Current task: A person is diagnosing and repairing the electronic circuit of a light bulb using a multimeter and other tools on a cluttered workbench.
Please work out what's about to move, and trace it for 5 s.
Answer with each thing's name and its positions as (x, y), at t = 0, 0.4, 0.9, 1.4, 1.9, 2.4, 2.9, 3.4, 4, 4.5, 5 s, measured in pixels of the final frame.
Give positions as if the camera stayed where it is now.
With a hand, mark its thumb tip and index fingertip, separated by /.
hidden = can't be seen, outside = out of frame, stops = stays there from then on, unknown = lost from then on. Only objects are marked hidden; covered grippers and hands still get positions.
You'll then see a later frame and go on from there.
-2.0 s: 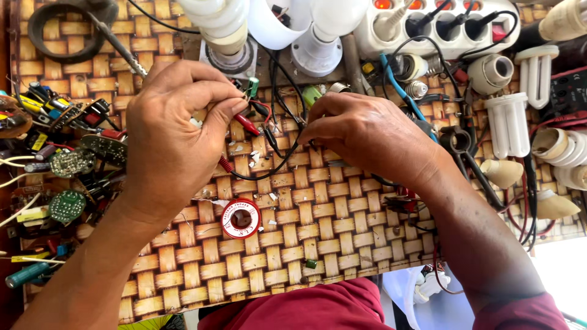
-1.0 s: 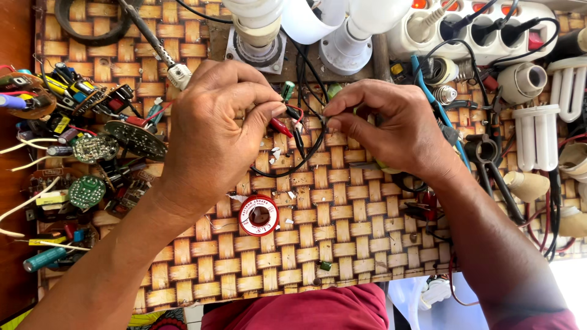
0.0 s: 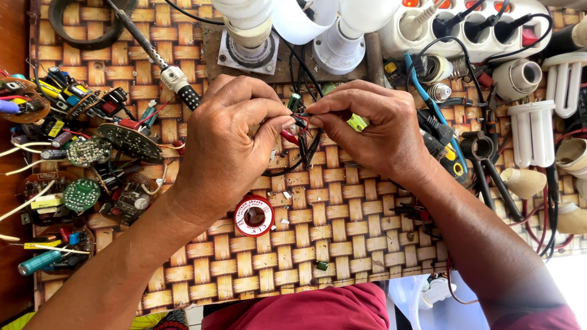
small round circuit board with green capacitor: (292, 106) (293, 108) (290, 107) (290, 106) (293, 108) (294, 109) (294, 107) (294, 109) (289, 109) (286, 107) (355, 90)
red alligator clip lead: (289, 137) (290, 137) (288, 136) (287, 135) (292, 138) (293, 138) (292, 136) (293, 138) (288, 135) (286, 133) (341, 127)
black alligator clip lead: (303, 149) (304, 150) (302, 148) (301, 148) (304, 150) (306, 150) (305, 149) (306, 150) (302, 147) (301, 146) (348, 142)
thin black test wire: (318, 133) (320, 130) (317, 134) (317, 133) (319, 131) (320, 132) (322, 129) (324, 123) (336, 134) (340, 139) hidden
left hand: (289, 112)/(288, 115) (290, 114)/(289, 115) (288, 111)/(284, 114) (288, 111)/(284, 114) (292, 115)/(288, 116) (291, 114)/(290, 118) (291, 113)/(287, 116) (293, 116)/(289, 117) (284, 113)/(284, 112) (283, 110)/(280, 111) (355, 100)/(351, 98)
right hand: (309, 115)/(310, 109) (312, 111)/(315, 106) (320, 117)/(316, 117) (321, 115)/(318, 115) (315, 110)/(314, 109) (313, 110)/(314, 109) (320, 104)/(320, 104) (323, 99)/(324, 99) (343, 130)/(337, 129) (351, 126)/(341, 124) (455, 31)/(452, 23)

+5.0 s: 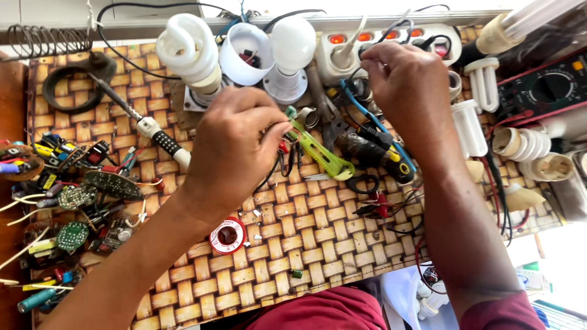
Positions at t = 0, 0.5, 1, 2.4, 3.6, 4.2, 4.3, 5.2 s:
small round circuit board with green capacitor: (288, 116) hidden hidden (230, 123) (251, 153) (237, 144) (236, 141) (236, 136)
red alligator clip lead: (283, 147) hidden hidden (254, 147) hidden (273, 160) (272, 171) (272, 171)
black alligator clip lead: (291, 158) hidden hidden (262, 131) (270, 143) (287, 140) (282, 187) (282, 187)
left hand: (290, 124)/(285, 122) (337, 104)/(331, 100) (334, 108)/(331, 106) (204, 128)/(231, 135) (235, 153)/(249, 133) (223, 144)/(235, 125) (221, 141)/(232, 124) (225, 143)/(226, 118)
right hand: (365, 60)/(363, 54) (366, 51)/(367, 46) (391, 38)/(385, 39) (264, 155)/(265, 143) (264, 154)/(264, 141) (278, 149)/(274, 141) (264, 166)/(260, 143) (263, 164)/(263, 156)

